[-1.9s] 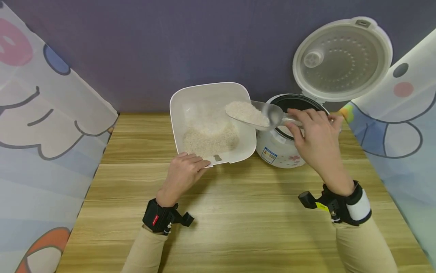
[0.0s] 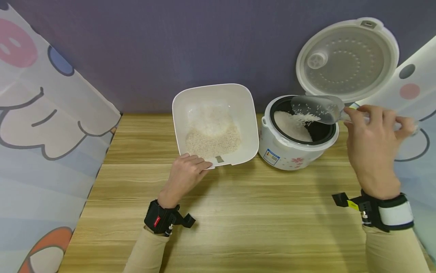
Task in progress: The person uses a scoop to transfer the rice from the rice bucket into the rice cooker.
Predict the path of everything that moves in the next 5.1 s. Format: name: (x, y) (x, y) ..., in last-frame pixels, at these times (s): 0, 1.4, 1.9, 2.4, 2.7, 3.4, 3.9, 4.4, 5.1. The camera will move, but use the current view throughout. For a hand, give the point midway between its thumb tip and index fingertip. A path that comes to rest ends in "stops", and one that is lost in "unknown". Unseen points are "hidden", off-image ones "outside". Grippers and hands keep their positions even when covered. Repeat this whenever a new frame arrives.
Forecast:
clear plastic scoop: (328, 110) (296, 105) (250, 120) (228, 125) (230, 128) (233, 138) (225, 143) (216, 145) (213, 145)
right hand: (359, 109) (325, 108) (271, 117) (245, 122) (245, 123) (246, 134) (239, 136) (231, 138) (227, 141)

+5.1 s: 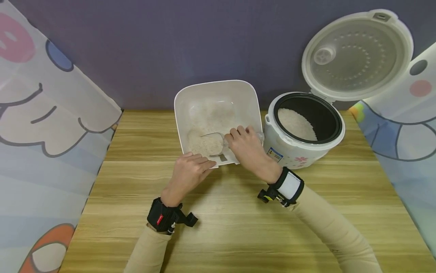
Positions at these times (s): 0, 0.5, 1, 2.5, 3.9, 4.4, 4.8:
clear plastic scoop: (215, 143) (215, 143) (217, 143) (241, 131) (339, 118) (350, 114) (355, 112)
right hand: (229, 139) (228, 143) (231, 143) (262, 133) (379, 114) (395, 110) (398, 103)

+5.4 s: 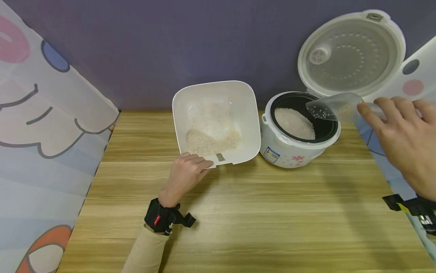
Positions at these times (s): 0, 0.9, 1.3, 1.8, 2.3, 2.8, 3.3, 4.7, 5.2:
clear plastic scoop: (344, 107) (340, 110) (307, 113) (255, 129) (239, 135) (233, 140) (225, 142) (211, 140) (211, 134)
right hand: (383, 102) (379, 113) (342, 117) (285, 126) (257, 128) (247, 133) (240, 137) (223, 140) (225, 136)

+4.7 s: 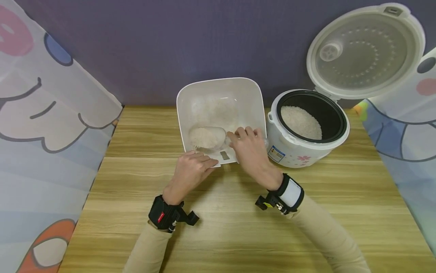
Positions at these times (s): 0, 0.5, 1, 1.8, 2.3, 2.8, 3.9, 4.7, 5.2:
clear plastic scoop: (215, 138) (216, 132) (218, 128) (249, 125) (299, 112) (328, 111) (342, 108) (335, 103) (269, 121)
right hand: (228, 139) (230, 134) (235, 130) (275, 127) (331, 118) (363, 118) (383, 111) (371, 112) (302, 124)

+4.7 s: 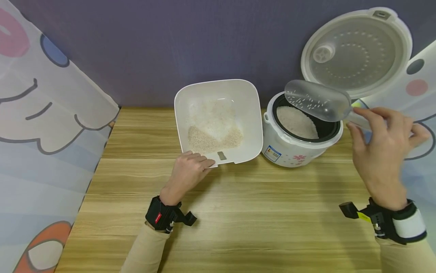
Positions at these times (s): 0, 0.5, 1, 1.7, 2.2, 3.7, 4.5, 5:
clear plastic scoop: (328, 103) (265, 121) (238, 136) (225, 140) (216, 141) (214, 126) (226, 118) (251, 114)
right hand: (362, 112) (297, 123) (254, 130) (239, 138) (232, 142) (226, 130) (244, 121) (277, 119)

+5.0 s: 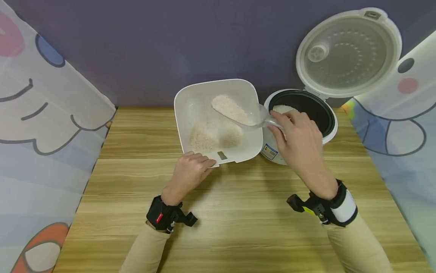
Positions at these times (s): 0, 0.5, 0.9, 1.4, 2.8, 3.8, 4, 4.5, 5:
clear plastic scoop: (247, 113) (297, 106) (319, 110) (324, 107) (295, 106) (236, 125) (234, 128) (237, 134) (224, 143)
right hand: (273, 118) (324, 113) (348, 117) (353, 115) (325, 113) (251, 125) (247, 127) (250, 133) (239, 141)

